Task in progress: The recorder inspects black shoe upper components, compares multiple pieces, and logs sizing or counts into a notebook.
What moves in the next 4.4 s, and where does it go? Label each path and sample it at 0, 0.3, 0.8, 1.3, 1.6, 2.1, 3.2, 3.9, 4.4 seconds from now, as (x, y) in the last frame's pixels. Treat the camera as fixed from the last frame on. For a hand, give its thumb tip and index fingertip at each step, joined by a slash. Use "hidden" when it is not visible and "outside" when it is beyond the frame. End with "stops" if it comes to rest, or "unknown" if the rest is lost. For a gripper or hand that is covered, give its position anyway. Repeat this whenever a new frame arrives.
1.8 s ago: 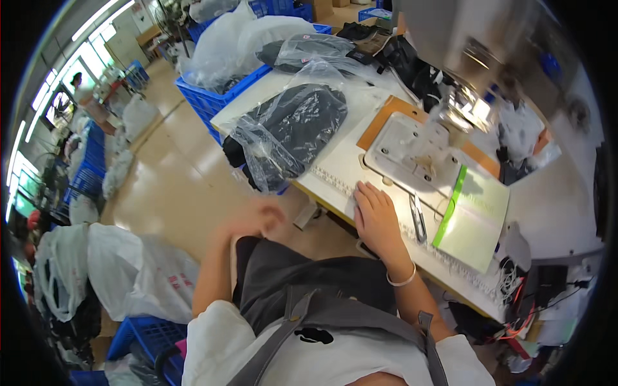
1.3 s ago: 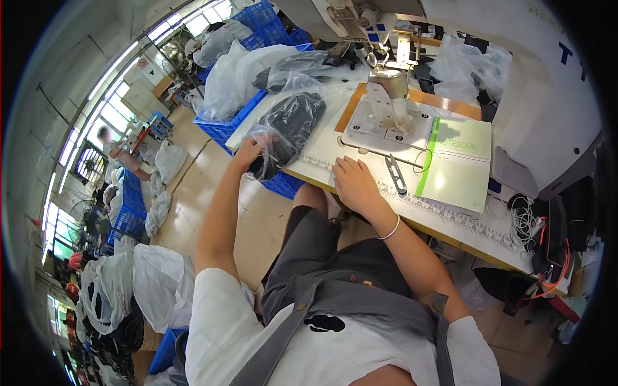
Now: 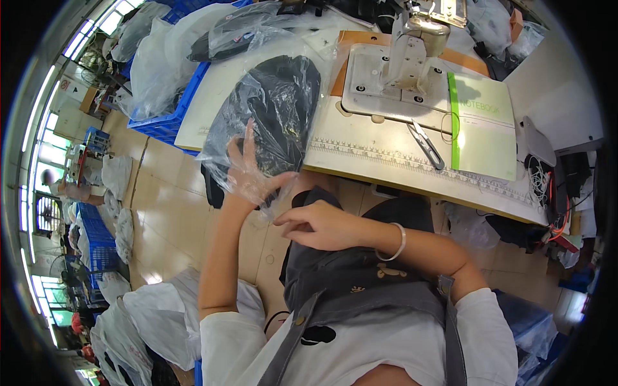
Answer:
bundle of black shoe uppers: (266, 121) (266, 125) (259, 156) (244, 152) (250, 153) (257, 148) (300, 155) (367, 172) (366, 176)
clear plastic bag: (270, 111) (270, 118) (273, 134) (257, 123) (243, 115) (254, 101) (267, 110) (266, 102) (234, 83)
left hand: (291, 177)/(247, 122) (285, 191)/(250, 135) (243, 228)/(219, 180) (218, 228)/(222, 178) (264, 214)/(244, 159) (257, 212)/(236, 158) (255, 73)/(249, 65) (231, 74)/(220, 70) (257, 182)/(271, 194)
right hand: (293, 238)/(277, 219) (327, 118)/(321, 99) (352, 137)/(349, 133) (312, 44)/(317, 46) (263, 93)/(260, 80) (295, 126)/(287, 118) (327, 149)/(332, 134) (437, 201)/(436, 158) (442, 195)/(439, 164)

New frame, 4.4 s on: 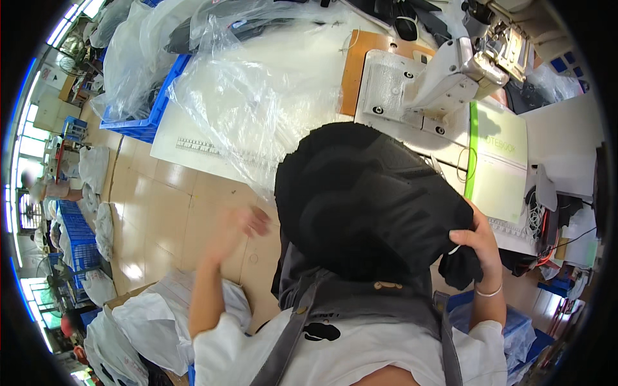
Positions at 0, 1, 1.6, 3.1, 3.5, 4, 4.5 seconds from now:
bundle of black shoe uppers: (369, 201) (347, 171) (346, 164) (353, 160) (355, 159) (351, 163) (350, 153)
left hand: (250, 212)/(264, 220) (303, 153)/(268, 138) (297, 144)/(284, 116) (312, 172)/(345, 136) (304, 198)/(337, 141) (331, 193)/(312, 128) (318, 179)/(328, 135)
right hand: (451, 236)/(447, 196) (404, 226)/(421, 177) (392, 187)/(416, 137) (403, 173)/(428, 141) (394, 203)/(386, 166) (384, 208)/(379, 179) (385, 208)/(373, 182)

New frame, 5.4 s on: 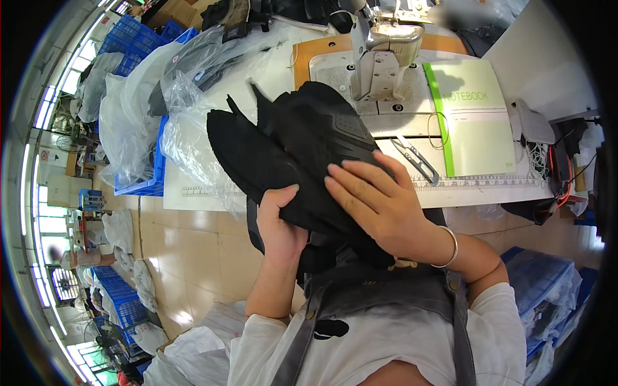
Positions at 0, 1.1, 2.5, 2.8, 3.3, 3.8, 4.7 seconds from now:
bundle of black shoe uppers: (304, 169) (311, 171) (308, 166) (310, 168) (311, 180) (303, 176) (292, 179)
left hand: (283, 188)/(290, 152) (288, 186)/(294, 146) (291, 178)/(291, 153) (295, 181)/(296, 155) (266, 196)/(289, 158) (257, 204)/(279, 166) (268, 201)/(286, 151)
right hand: (354, 211)/(340, 184) (368, 192)/(381, 138) (367, 205)/(369, 150) (348, 225)/(331, 205) (387, 180)/(378, 155) (313, 253)/(306, 203) (333, 219)/(324, 189)

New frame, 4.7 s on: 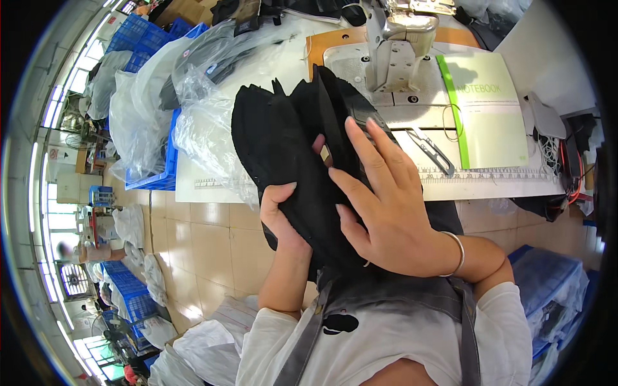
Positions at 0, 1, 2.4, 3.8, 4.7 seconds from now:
bundle of black shoe uppers: (309, 169) (326, 174) (283, 180) (311, 181) (329, 177)
left hand: (285, 191)/(302, 141) (310, 174)/(322, 154) (262, 204)/(281, 175) (291, 178)/(246, 135) (383, 172)/(362, 121)
right hand: (350, 209)/(342, 178) (402, 168)/(407, 142) (298, 260)/(300, 188) (509, 155)/(525, 142) (472, 171)/(476, 138)

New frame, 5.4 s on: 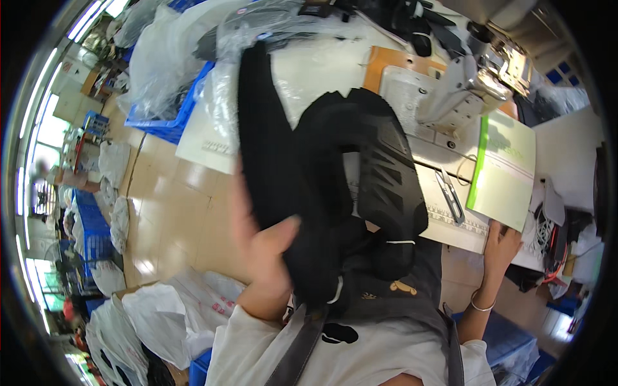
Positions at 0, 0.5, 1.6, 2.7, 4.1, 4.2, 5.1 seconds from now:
bundle of black shoe uppers: (328, 183) (338, 185) (344, 201) stops
clear plastic bag: (224, 101) (224, 101) (245, 98) (366, 145) (366, 116) stops
green-spined notebook: (503, 170) (505, 170) (506, 171) (508, 174) (508, 168) (503, 164) (489, 234)
clear pen with black grip: hidden hidden hidden hidden (490, 155) (490, 155) (508, 230)
left hand: (295, 226)/(261, 146) (398, 195)/(394, 137) (245, 95)/(241, 88) (394, 200)/(408, 170) (457, 197)/(474, 189) (460, 199)/(474, 192) (430, 306)/(445, 293)
right hand: (497, 222)/(516, 213) (494, 214)/(513, 207) (495, 215)/(508, 203) (503, 213)/(512, 201) (475, 187)/(483, 187) (472, 176)/(482, 183) (499, 196)/(496, 183)

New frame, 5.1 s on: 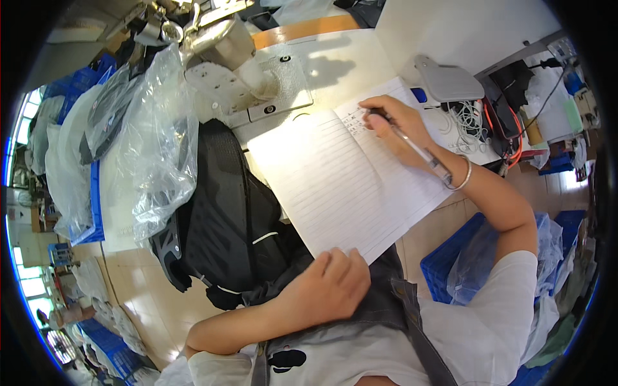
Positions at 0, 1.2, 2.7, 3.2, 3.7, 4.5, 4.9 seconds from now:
clear pen with black grip: (410, 145) (416, 120) (416, 115) (417, 106) (420, 111) (391, 165) (421, 128)
left hand: (352, 278)/(360, 259) (397, 204)/(377, 159) unknown
right hand: (370, 118)/(360, 106) (360, 118)/(383, 132) (362, 114)/(384, 130) (366, 108)/(388, 124) (374, 96)/(393, 117) (347, 156)/(341, 134) (366, 111)/(365, 112)

